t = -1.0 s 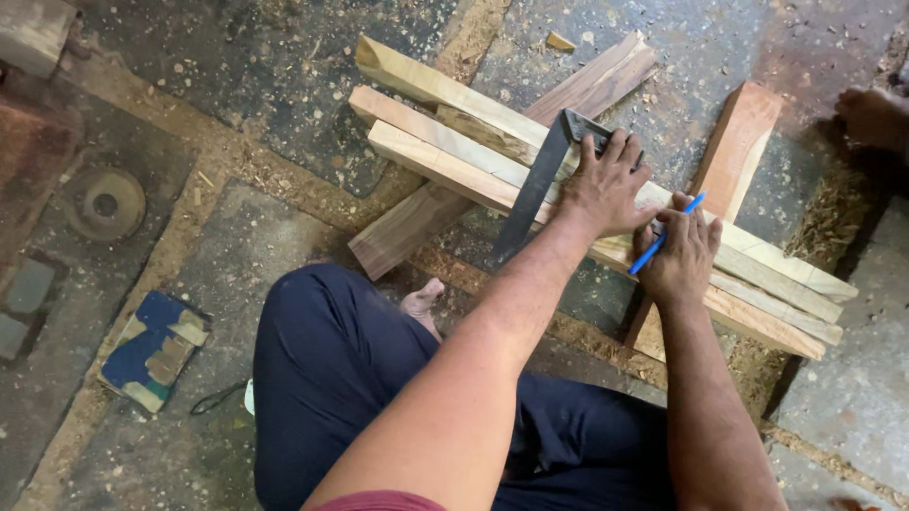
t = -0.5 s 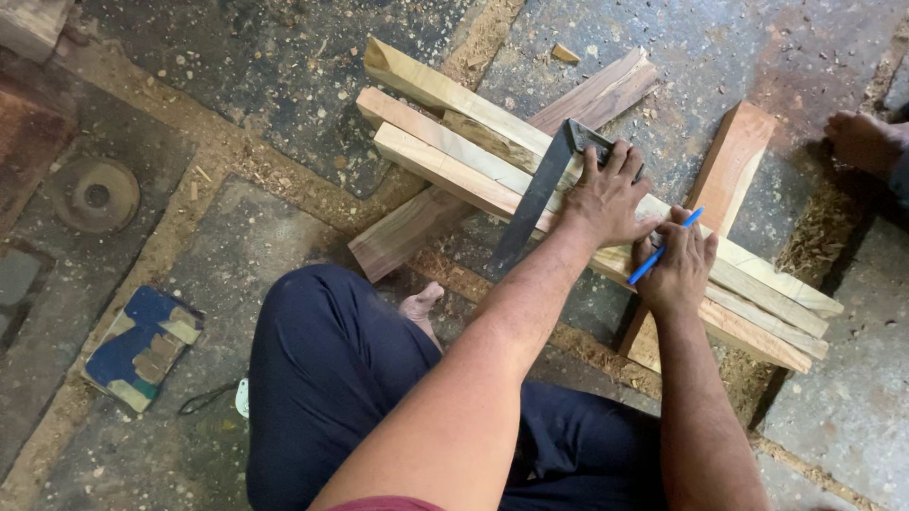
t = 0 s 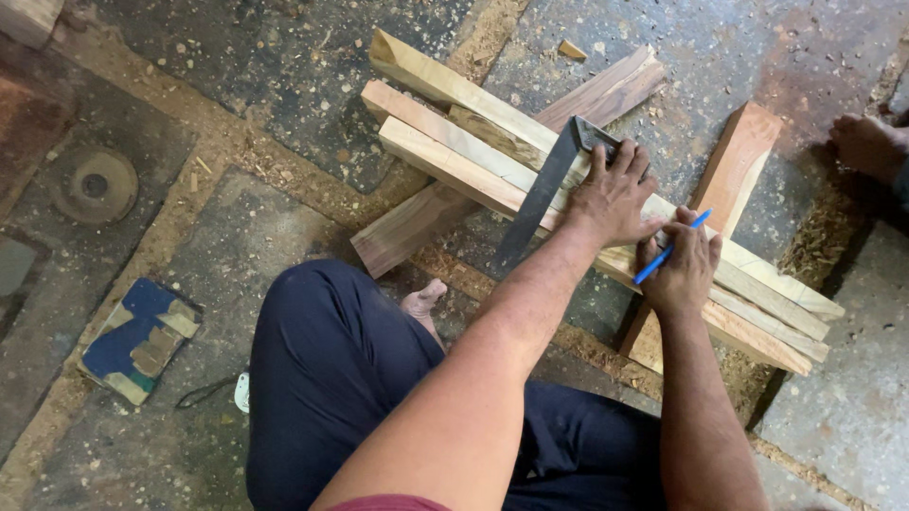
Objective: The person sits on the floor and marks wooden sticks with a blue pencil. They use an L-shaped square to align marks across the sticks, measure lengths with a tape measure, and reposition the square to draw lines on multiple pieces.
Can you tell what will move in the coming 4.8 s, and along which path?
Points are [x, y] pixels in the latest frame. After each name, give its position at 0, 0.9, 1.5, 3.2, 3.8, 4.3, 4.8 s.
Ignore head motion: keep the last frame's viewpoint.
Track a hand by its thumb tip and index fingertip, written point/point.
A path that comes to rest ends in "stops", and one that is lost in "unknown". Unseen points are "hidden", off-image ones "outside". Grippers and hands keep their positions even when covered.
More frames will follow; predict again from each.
blue pencil: [672, 248] [650, 172] [563, 154] [572, 408] outside outside outside
L-shaped metal square: [555, 169] [557, 174] [550, 200] [520, 309] outside outside outside
small white tape measure: [241, 393] [241, 393] [241, 393] hidden hidden [251, 376] [401, 496]
left hand: [662, 222]/[647, 177] [656, 219]/[651, 173] [647, 205]/[649, 174] [493, 416]/[509, 367] [377, 364]/[369, 337] [260, 362]/[261, 339] unknown
right hand: [648, 236]/[669, 226] [613, 172]/[612, 177] [547, 172]/[557, 179] [547, 423]/[573, 380] outside unknown

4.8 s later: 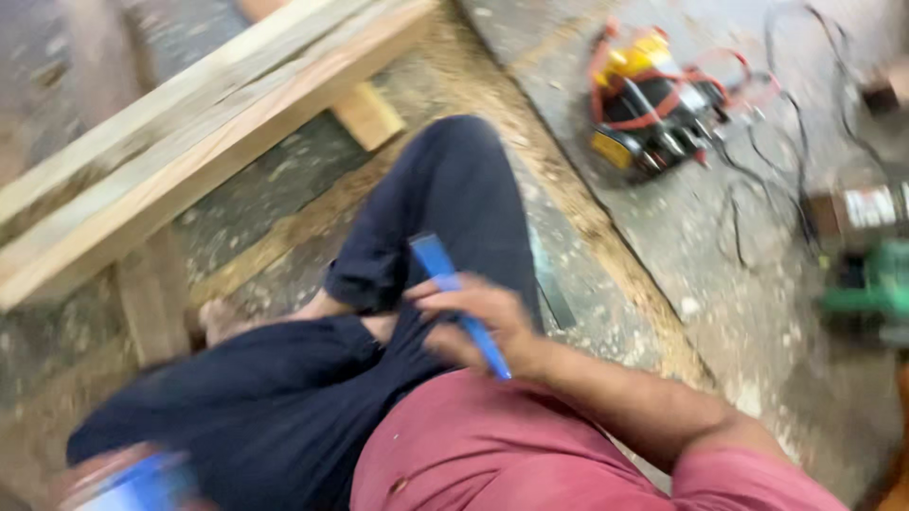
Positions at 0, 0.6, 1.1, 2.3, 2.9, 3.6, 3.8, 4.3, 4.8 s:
blue pencil: [462, 308] [602, 288] [576, 268] [360, 177] [112, 171] [86, 150] [76, 151] [26, 113] [16, 120]
small white tape measure: [406, 404] [587, 299] [550, 290] hidden hidden hidden hidden hidden hidden
right hand: [456, 335]/[447, 304] [583, 283]/[588, 283] [549, 280]/[562, 262] [325, 187]/[334, 178] [102, 208]/[103, 205] [76, 193]/[81, 189] [73, 191]/[78, 187] [8, 154]/[16, 153] outside/[1, 156]

